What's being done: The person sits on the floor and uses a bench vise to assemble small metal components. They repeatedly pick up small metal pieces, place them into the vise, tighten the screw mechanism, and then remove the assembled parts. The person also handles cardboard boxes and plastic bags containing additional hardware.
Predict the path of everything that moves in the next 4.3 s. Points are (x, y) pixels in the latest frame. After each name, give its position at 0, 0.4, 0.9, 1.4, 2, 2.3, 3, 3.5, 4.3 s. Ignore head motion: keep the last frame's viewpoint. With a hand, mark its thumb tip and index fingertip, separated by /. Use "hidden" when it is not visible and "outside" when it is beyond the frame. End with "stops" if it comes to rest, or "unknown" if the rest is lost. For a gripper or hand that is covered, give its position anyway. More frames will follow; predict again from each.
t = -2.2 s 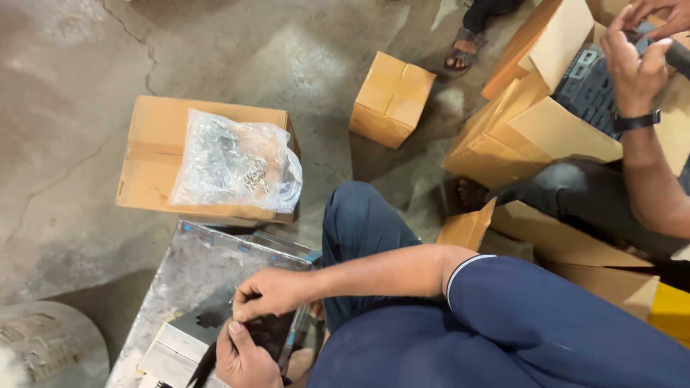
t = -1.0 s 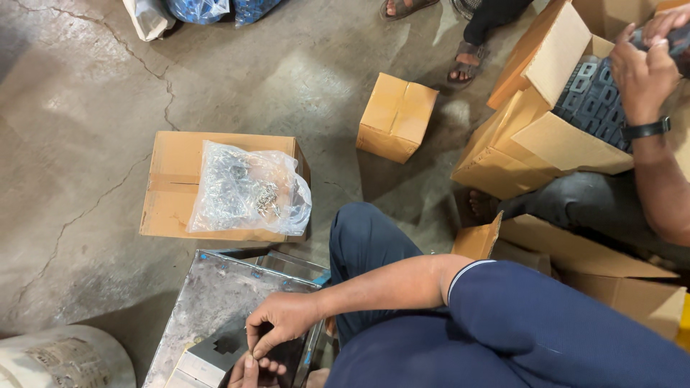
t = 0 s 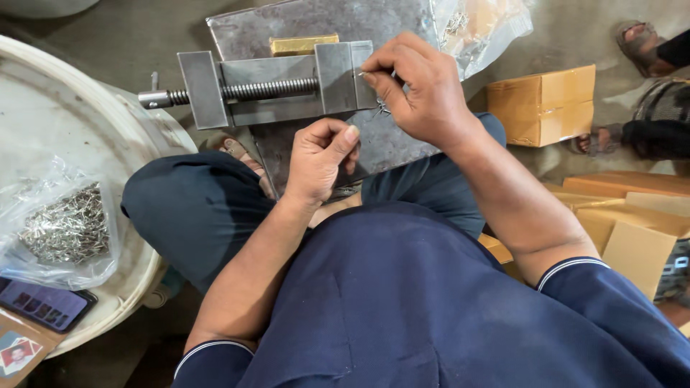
small metal pin: hidden hidden (354, 130) (359, 72) (361, 70) (359, 72) (356, 63) (354, 60) hidden
left hand: (351, 131)/(353, 139) (343, 123)/(354, 137) (344, 124)/(355, 140) (349, 126)/(360, 130) (352, 128)/(361, 131) (352, 129)/(361, 132) (353, 129)/(361, 132) (351, 130)/(360, 132) (327, 147)/(332, 143)
right hand: (372, 74)/(374, 65) (363, 67)/(363, 59) (362, 137)/(362, 124) (367, 71)/(370, 65) (368, 69)/(371, 65) (366, 74)/(369, 68) (364, 64)/(367, 54) (369, 66)/(364, 55) (384, 113)/(383, 111)

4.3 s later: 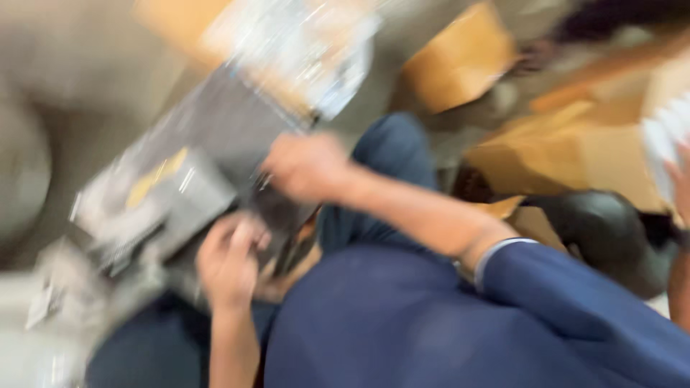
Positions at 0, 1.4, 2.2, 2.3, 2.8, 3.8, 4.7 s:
small metal pin: hidden (268, 198) (190, 165) (190, 166) (188, 176) stops
left hand: (244, 229)/(249, 222) (275, 201)/(275, 196) (275, 205)/(276, 206) (276, 206)/(276, 206) (277, 206)/(276, 206) (269, 214)/(265, 215) (269, 215)/(266, 216)
right hand: (276, 173)/(276, 171) (274, 194)/(273, 187) (202, 157)/(199, 150) (201, 157)/(199, 150) (200, 169)/(193, 163) (278, 181)/(271, 170) (291, 176)/(282, 169)

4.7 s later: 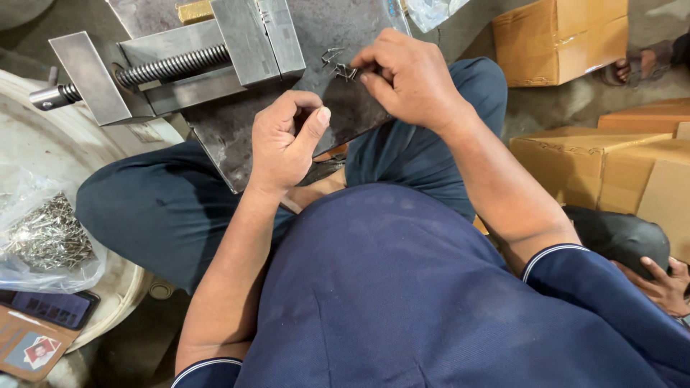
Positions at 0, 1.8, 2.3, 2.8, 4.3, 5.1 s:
small metal pin: hidden hidden hidden hidden (315, 81) (264, 1)
right hand: (363, 77)/(358, 63) (357, 69)/(356, 58) (346, 69)/(342, 56) (345, 75)/(348, 68) (324, 81)/(324, 74) (272, 1)/outside

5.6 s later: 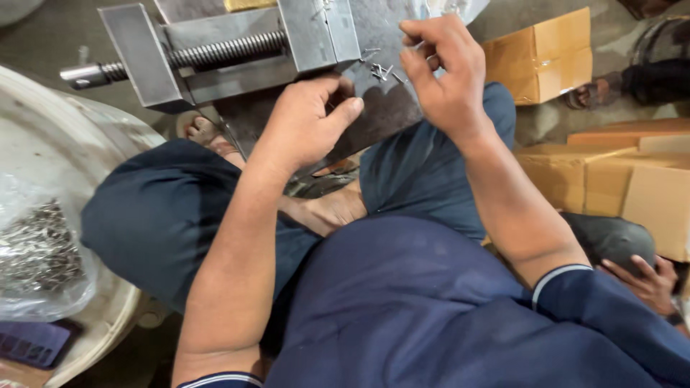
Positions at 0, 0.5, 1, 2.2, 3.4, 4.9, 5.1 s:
vise screw handle: (83, 74) (83, 74) (83, 74) (80, 73) (97, 71) (65, 41) (61, 43)
left hand: (358, 107)/(351, 95) (357, 109)/(353, 100) (55, 90)/(36, 81) (72, 22)/(64, 31) (76, 54)/(56, 60) (75, 45)/(57, 41) (61, 52)/(52, 52)
right hand: (400, 49)/(407, 23) (333, 87)/outside (415, 58)/(415, 46) (410, 129)/(412, 102) outside outside (413, 9)/outside

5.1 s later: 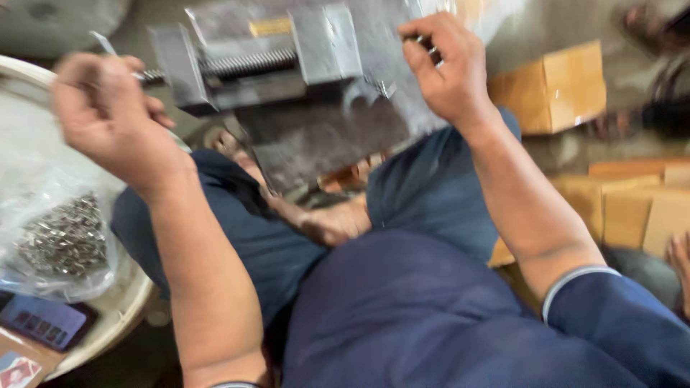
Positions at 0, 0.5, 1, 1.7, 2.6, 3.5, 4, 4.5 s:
vise screw handle: (112, 56) (110, 80) stops
small metal pin: hidden hidden hidden hidden (333, 107) (356, 116) (327, 18) (322, 19)
left hand: (111, 63)/(104, 63) (344, 144)/(337, 147) (335, 130)/(324, 120) (343, 129)/(331, 119) (330, 120)/(331, 107) (346, 118)/(349, 128) (354, 109)/(359, 111) (358, 112)/(361, 113)
right hand: (408, 38)/(405, 29) (382, 103)/(383, 85) (369, 96)/(371, 87) (360, 97)/(368, 89) (344, 106)/(337, 103) (361, 118)/(361, 114) (344, 18)/(348, 9) (337, 17)/(341, 9)

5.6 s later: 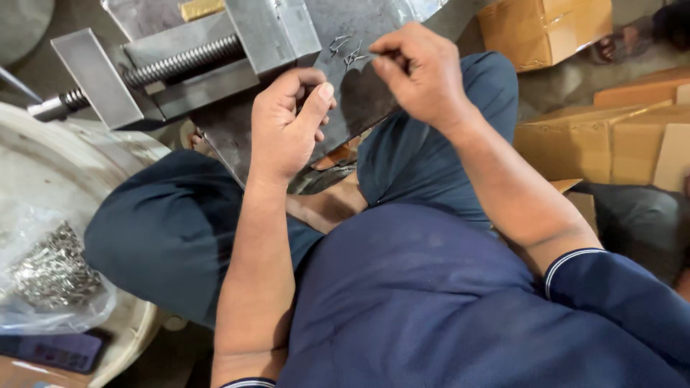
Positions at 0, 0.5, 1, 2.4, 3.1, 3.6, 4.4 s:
small metal pin: hidden hidden (297, 91) outside outside hidden hidden
left hand: (327, 86)/(331, 83) (296, 100)/(294, 91) (305, 105)/(303, 89) (330, 87)/(322, 73) (327, 88)/(319, 74) (317, 84)/(313, 72) (319, 91)/(314, 85)
right hand: (379, 62)/(380, 50) (336, 68)/(339, 61) (305, 90)/(300, 86) outside outside (345, 1)/outside (346, 72)/(341, 59)

